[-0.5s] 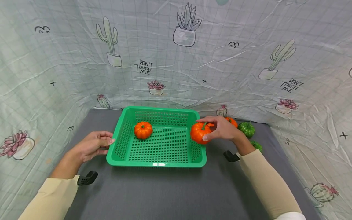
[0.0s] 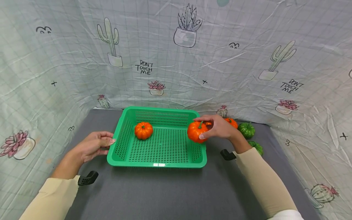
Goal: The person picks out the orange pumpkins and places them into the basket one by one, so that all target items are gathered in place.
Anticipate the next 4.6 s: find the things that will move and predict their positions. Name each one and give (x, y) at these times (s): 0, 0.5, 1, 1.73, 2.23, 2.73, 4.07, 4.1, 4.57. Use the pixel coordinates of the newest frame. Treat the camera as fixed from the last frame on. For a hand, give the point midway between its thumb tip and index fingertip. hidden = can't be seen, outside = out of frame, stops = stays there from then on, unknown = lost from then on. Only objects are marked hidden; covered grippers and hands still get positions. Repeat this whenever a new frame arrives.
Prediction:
orange pumpkin: (197, 132) (193, 131) (189, 130) (183, 129) (180, 129) (177, 128) (172, 125) stops
right hand: (196, 129) (192, 128) (187, 127) (181, 126) (177, 126) (175, 125) (170, 122) stops

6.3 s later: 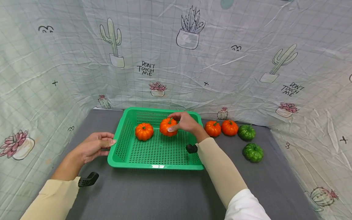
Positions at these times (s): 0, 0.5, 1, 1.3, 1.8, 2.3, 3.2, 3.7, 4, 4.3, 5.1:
right hand: (166, 124) (165, 124) (164, 124) (164, 125) (163, 126) (163, 127) (163, 130) (164, 131) (164, 131) (163, 131) (169, 123)

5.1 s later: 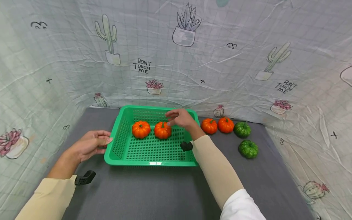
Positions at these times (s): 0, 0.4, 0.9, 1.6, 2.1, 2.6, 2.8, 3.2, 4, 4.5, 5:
right hand: (165, 121) (174, 114) (188, 111) (207, 111) (219, 112) (227, 116) (228, 118) (228, 118) (225, 122) stops

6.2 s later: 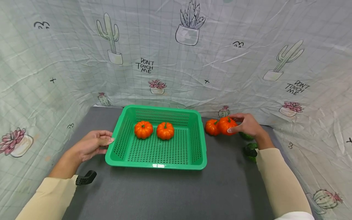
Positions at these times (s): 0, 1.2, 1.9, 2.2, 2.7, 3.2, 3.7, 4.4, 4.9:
orange pumpkin: (228, 126) (216, 127) (210, 129) (207, 129) (201, 130) (195, 130) (191, 131) (183, 132) (176, 134)
right hand: (227, 124) (216, 125) (209, 126) (205, 127) (200, 128) (194, 128) (190, 129) (181, 130) (174, 132)

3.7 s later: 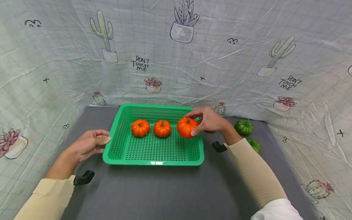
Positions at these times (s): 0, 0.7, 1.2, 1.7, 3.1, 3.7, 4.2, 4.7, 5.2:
orange pumpkin: (188, 128) (180, 129) (173, 131) (167, 133) (154, 136) (149, 138) (146, 140) (143, 141) (142, 142)
right hand: (186, 126) (178, 127) (171, 129) (165, 130) (153, 134) (147, 136) (144, 138) (141, 140) (140, 140)

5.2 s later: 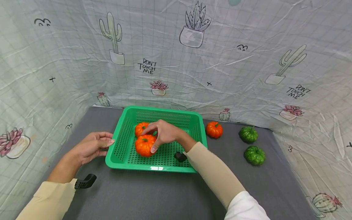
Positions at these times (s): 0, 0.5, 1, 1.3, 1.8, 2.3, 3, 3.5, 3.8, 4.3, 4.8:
orange pumpkin: (146, 146) (145, 146) (144, 146) (143, 146) (143, 147) (143, 148) (142, 149) (142, 150) (142, 151) stops
right hand: (144, 144) (143, 144) (142, 145) (141, 145) (141, 146) (140, 147) (140, 147) (139, 149) (139, 150) (138, 151) (139, 148)

